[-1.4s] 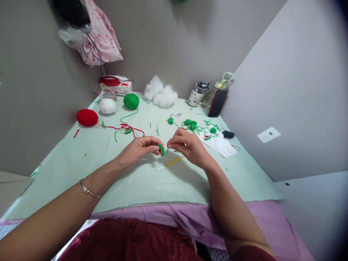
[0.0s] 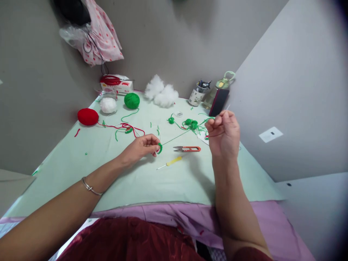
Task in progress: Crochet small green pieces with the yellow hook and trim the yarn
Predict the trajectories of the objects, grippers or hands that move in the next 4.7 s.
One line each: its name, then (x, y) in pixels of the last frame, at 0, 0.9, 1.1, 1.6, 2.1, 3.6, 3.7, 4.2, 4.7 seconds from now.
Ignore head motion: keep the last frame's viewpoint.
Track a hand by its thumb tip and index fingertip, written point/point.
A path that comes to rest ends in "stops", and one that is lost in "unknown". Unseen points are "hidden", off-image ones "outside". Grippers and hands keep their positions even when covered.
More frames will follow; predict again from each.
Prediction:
metal yarn needle: (227, 109) (170, 145) (169, 147) (165, 144) hidden (163, 139) (163, 139) (161, 141) hidden
left hand: (162, 148)/(158, 146) (160, 145)/(162, 146) (160, 146)/(162, 146) (162, 145)/(162, 146) (163, 148)/(159, 149) (159, 139)/(160, 142) (159, 140)/(160, 143) (160, 142)/(160, 144) (161, 145)/(159, 148)
right hand: (219, 111)/(216, 117) (171, 141)/(168, 145) (169, 142)/(166, 145) (167, 143)/(165, 144) (161, 146)/(157, 148) (168, 140)/(164, 141) (168, 140)/(165, 142) (164, 142)/(163, 145) (161, 145)/(158, 143)

